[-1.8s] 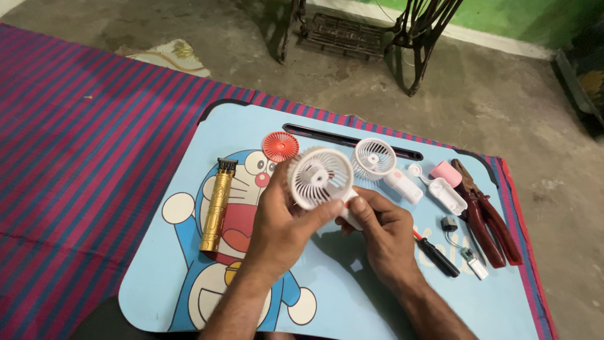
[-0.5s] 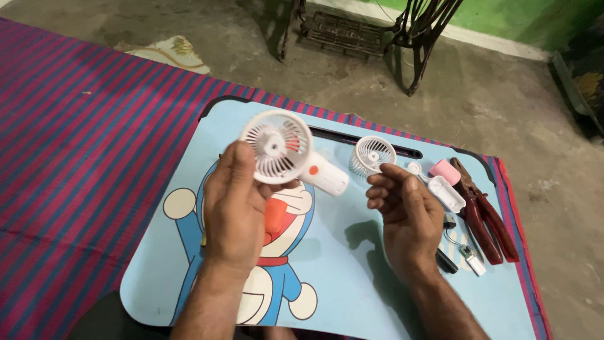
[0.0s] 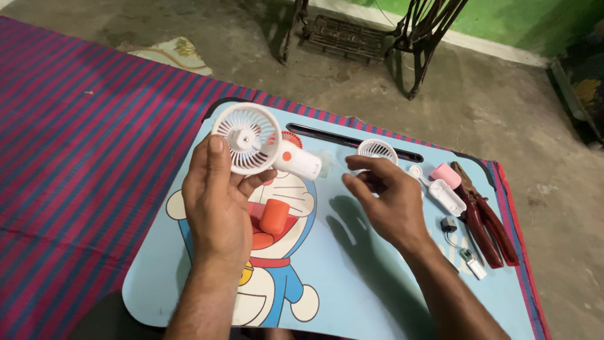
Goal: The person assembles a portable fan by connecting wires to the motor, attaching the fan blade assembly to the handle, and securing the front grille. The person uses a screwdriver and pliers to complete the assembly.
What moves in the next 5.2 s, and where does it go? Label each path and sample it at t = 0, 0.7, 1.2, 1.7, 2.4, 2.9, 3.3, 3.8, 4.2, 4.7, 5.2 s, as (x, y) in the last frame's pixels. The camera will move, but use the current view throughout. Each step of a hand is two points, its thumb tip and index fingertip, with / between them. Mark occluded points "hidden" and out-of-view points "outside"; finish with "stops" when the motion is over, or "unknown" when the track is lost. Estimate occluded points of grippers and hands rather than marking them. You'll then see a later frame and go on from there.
white handheld fan body with orange button: (260, 144) (260, 156) (263, 159) (269, 161) (278, 164) (287, 169) (291, 170) (295, 171) (297, 171) stops
translucent plastic fan blade: (324, 162) (324, 162) (318, 162) (321, 167) (336, 147) (359, 160) (358, 161) (373, 184) (364, 185) (330, 193) (329, 199)
left hand: (212, 140)/(238, 131) (217, 145)/(238, 139) (223, 145)/(243, 141) (230, 146)/(246, 142) (243, 147)/(262, 148) (260, 152)/(271, 146) (269, 155)/(276, 145) (273, 157)/(280, 147) (273, 159)/(280, 146) stops
right hand: (348, 180)/(352, 163) (317, 172)/(319, 150) (319, 174)/(322, 153) (320, 175)/(323, 161) (339, 161)/(350, 138) (384, 164)/(362, 159) (387, 163)/(361, 158) (397, 188)/(367, 175) (395, 187)/(368, 170) (342, 210)/(356, 180) (341, 216)/(361, 184)

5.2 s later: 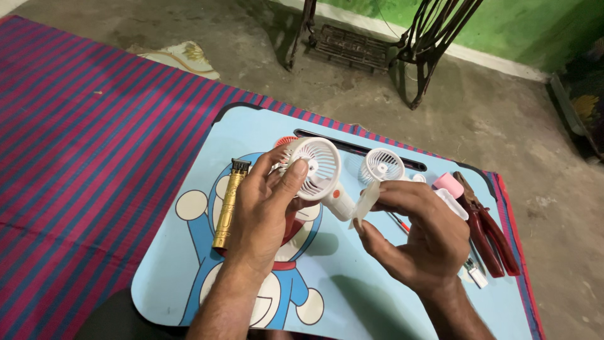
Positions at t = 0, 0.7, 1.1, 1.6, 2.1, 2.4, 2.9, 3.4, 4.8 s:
white handheld fan body with orange button: (318, 177) (320, 175) (322, 176) (329, 178) (334, 182) (335, 183) stops
translucent plastic fan blade: (365, 203) (382, 195) (374, 192) (347, 186) (340, 179) (339, 177) (339, 179) stops
left hand: (299, 164)/(300, 148) (302, 164)/(303, 146) (305, 165)/(305, 147) (312, 180)/(314, 153) (316, 184)/(325, 155) (317, 192)/(327, 155) (321, 197)/(328, 156) (322, 199)/(330, 159) (322, 202)/(333, 164)
right hand: (359, 222)/(380, 191) (405, 209)/(379, 179) (390, 202)/(376, 180) (347, 196)/(361, 165) (336, 191)/(350, 164) (336, 193)/(350, 164) (333, 194)/(348, 166) stops

